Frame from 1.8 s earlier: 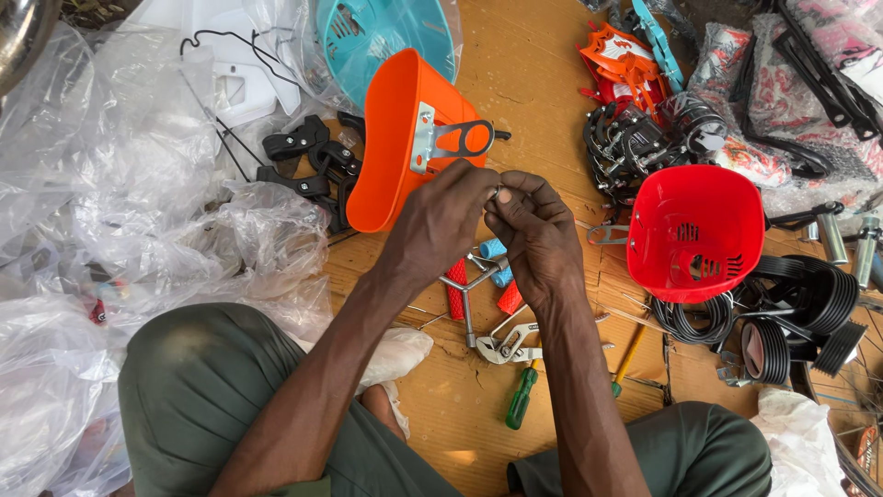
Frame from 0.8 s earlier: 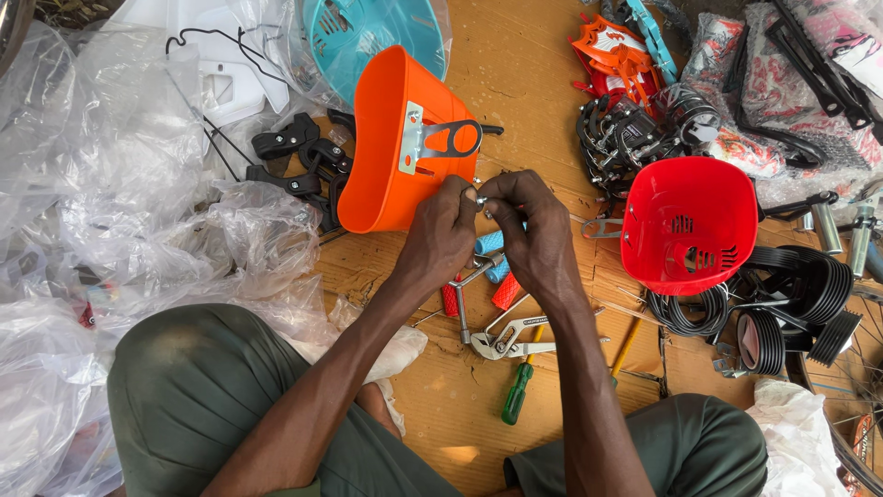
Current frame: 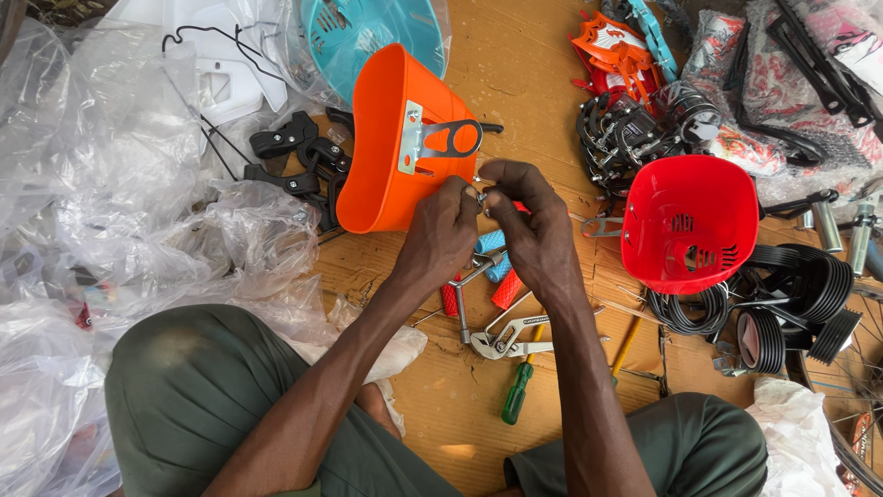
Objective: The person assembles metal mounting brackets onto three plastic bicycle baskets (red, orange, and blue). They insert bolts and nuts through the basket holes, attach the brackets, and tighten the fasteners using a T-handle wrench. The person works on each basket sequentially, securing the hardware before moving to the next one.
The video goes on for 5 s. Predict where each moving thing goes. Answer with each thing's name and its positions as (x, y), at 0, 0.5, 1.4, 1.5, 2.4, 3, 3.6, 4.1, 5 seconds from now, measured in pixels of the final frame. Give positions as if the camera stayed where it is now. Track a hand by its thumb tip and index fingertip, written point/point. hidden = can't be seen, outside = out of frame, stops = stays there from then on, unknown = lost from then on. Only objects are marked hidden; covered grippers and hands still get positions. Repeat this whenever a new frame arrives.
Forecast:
orange plastic basket: (400, 135) (400, 135) (400, 135) (400, 135) (421, 135) (436, 145) (433, 147) (424, 149) (426, 148)
metal mounting bracket with ring: (433, 138) (433, 138) (433, 138) (433, 138) (422, 154) (429, 162) (413, 166) stops
small silver bolt: (480, 199) (482, 199) (489, 200) (491, 189) (417, 156) (368, 134) (385, 158) hidden hidden
left hand: (475, 189)/(473, 210) (474, 193)/(478, 218) (482, 189)/(476, 211) (478, 176)/(475, 194) (369, 153)/(356, 139) (370, 140)/(361, 135) (375, 149)/(381, 157) (399, 178)/(410, 182) (408, 189)/(417, 189)
right hand: (490, 199)/(488, 180) (492, 208)/(477, 193) (510, 187)/(496, 187) (534, 177)/(504, 187) (438, 155)/(440, 158) (447, 163)/(457, 171) (425, 162)/(435, 153) (426, 167)/(434, 167) (432, 166)/(438, 165)

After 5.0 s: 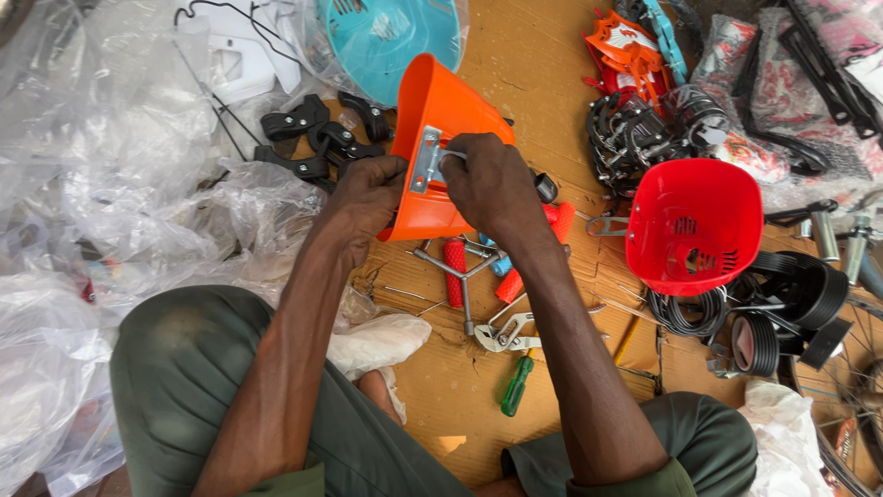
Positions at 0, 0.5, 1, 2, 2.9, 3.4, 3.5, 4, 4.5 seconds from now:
orange plastic basket: (441, 141) (439, 139) (446, 135) (443, 139) (439, 101) (434, 107) stops
metal mounting bracket with ring: (429, 160) (433, 159) (450, 149) (467, 146) (454, 126) (450, 128) (451, 127) (451, 127) (470, 141)
small silver bolt: hidden hidden hidden (470, 176) (463, 154) (455, 158) (455, 155) (453, 156) hidden
left hand: (421, 181)/(429, 182) (427, 161)/(422, 178) (449, 146)/(451, 139) (453, 154)/(447, 131) (441, 133)/(431, 100) (437, 134)/(425, 103) (437, 133)/(425, 106) (436, 135)/(429, 106) (455, 152)/(446, 112)
right hand: (448, 159)/(452, 158) (451, 160)/(455, 162) (482, 145)/(476, 158) (472, 184)/(476, 170) (451, 179)/(466, 163) (448, 178)/(465, 173) (448, 176)/(466, 179) (450, 179)/(474, 156) (471, 170)/(480, 167)

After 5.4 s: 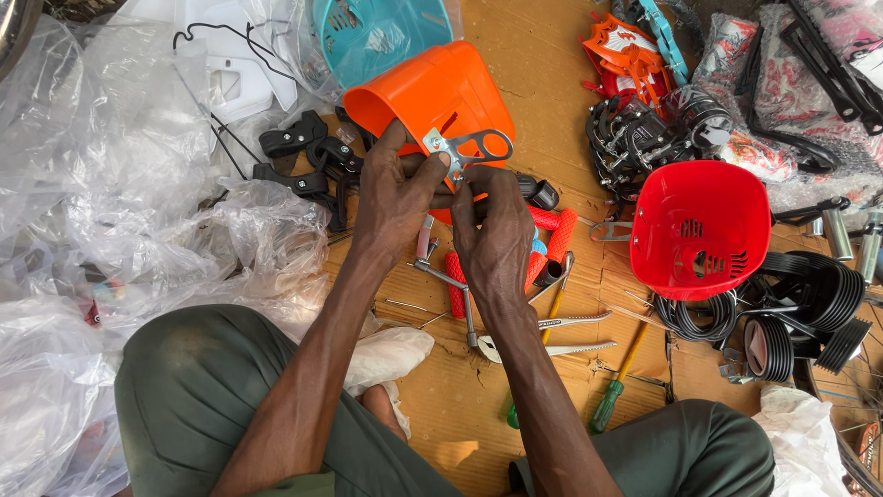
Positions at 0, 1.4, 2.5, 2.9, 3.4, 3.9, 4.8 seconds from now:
orange plastic basket: (430, 113) (441, 129) (419, 113) (426, 117) (424, 116) stops
metal mounting bracket with ring: (464, 149) (458, 181) (450, 150) (461, 164) (469, 173) (469, 177) (466, 182)
three-way socket wrench: (465, 289) (465, 289) (465, 289) (457, 294) (532, 191) (511, 188) (506, 190)
left hand: (445, 159)/(438, 116) (453, 181)/(455, 158) (428, 149)/(432, 132) (441, 155)/(442, 139) (446, 159)/(443, 150) (450, 162)/(446, 151) (442, 164)/(451, 150)
right hand: (459, 189)/(471, 179) (472, 182)/(469, 183) (512, 166)/(511, 173) (476, 307)/(447, 274) (523, 197)/(529, 184) (510, 192)/(509, 172) (516, 176)/(536, 177)

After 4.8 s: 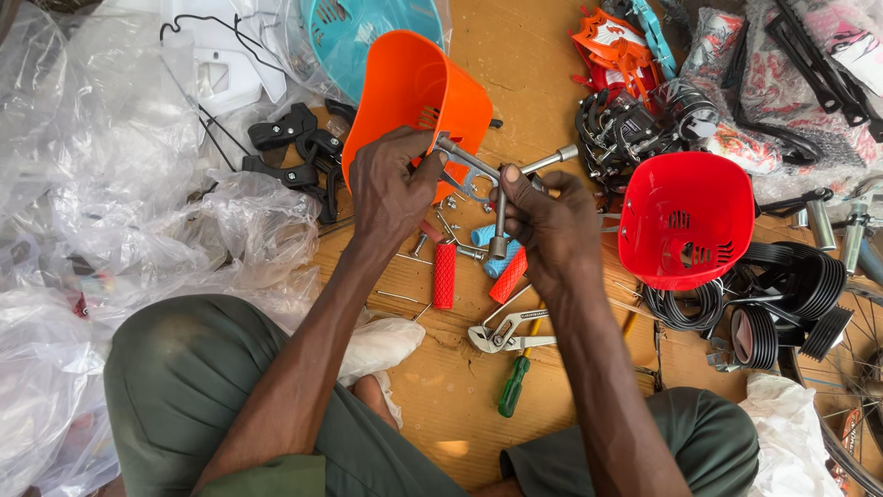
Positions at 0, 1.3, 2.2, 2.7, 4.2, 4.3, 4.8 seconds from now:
orange plastic basket: (417, 110) (417, 102) (416, 103) (423, 94) stops
metal mounting bracket with ring: (462, 173) (465, 170) (458, 171) (468, 149) (463, 159) stops
three-way socket wrench: (504, 179) (501, 187) (492, 190) (507, 203) (492, 203) (492, 198) (494, 206)
left hand: (438, 154)/(447, 139) (441, 156)/(428, 153) (442, 152)/(424, 150) (451, 138)/(430, 157) (442, 150)/(421, 169) stops
right hand: (513, 166)/(532, 167) (507, 180)/(515, 204) (513, 171)/(487, 208) (513, 197)/(498, 210) (492, 223)/(502, 180) (491, 219)/(501, 180) (505, 187)/(480, 223)

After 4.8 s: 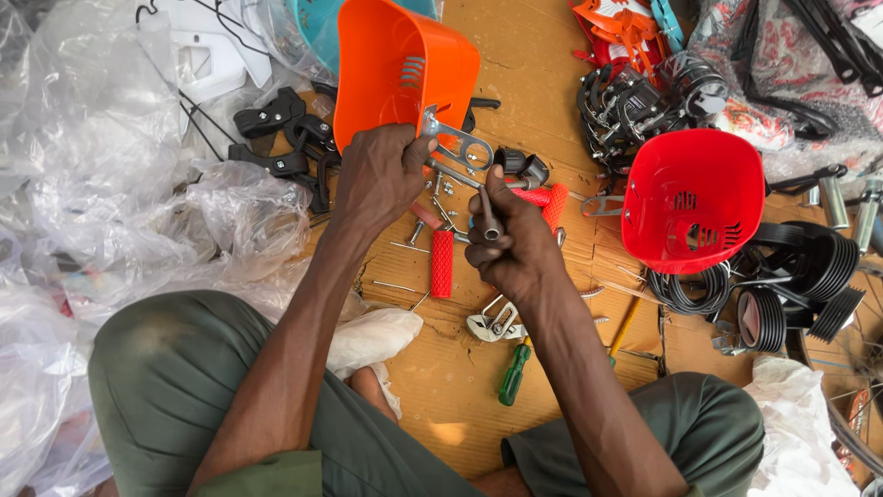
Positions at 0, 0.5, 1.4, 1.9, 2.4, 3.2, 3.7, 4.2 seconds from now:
orange plastic basket: (404, 76) (400, 76) (409, 83) (423, 67) (487, 148) (486, 110) (659, 163) (793, 204)
metal mounting bracket with ring: (454, 142) (452, 143) (453, 158) (438, 159) (412, 138) hidden hidden hidden
red plastic basket: (693, 200) (693, 200) (693, 200) (693, 200) (697, 208) (491, 188) (719, 174) (721, 204)
three-way socket wrench: (483, 189) (478, 194) (472, 206) (461, 274) stops
left hand: (432, 138)/(409, 161) (427, 138)/(406, 156) (428, 145)/(408, 159) (417, 139)/(420, 118) (409, 180)/(441, 170) (422, 125)/(425, 136) (355, 95)/(398, 121) (344, 105)/(387, 133)
right hand: (496, 170)/(471, 208) (486, 216)/(489, 184) (484, 186)/(468, 206) (479, 255)/(495, 264) (777, 235)/(779, 225) (552, 177)/(573, 131) (761, 237)/(773, 205) (721, 232)/(844, 232)

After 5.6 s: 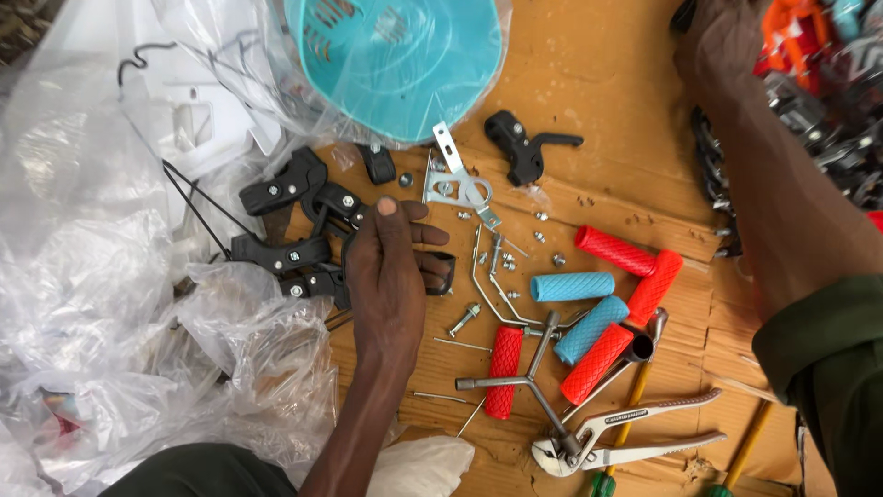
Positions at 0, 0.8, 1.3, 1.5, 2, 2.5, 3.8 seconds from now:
blue plastic basket: (396, 52) (396, 52) (439, 101) (475, 148) (465, 196) (491, 211) (465, 171)
clear plastic wrapping bag: (280, 69) (280, 69) (334, 65) (414, 83) (535, 159) (586, 199) (52, 296)
black plastic cap: (683, 18) (497, 295) stops
left hand: (379, 203)/(425, 219) (365, 208)/(405, 218) (369, 221)/(343, 210) (395, 217)/(347, 195) (409, 228)/(413, 228) (410, 229)/(411, 241) (416, 248)/(426, 222)
right hand: (689, 32)/(688, 1) (538, 216)/(518, 216) (526, 115)/(528, 103) (597, 163)/(593, 125) (638, 200)/(613, 169) (664, 181)/(618, 167) outside

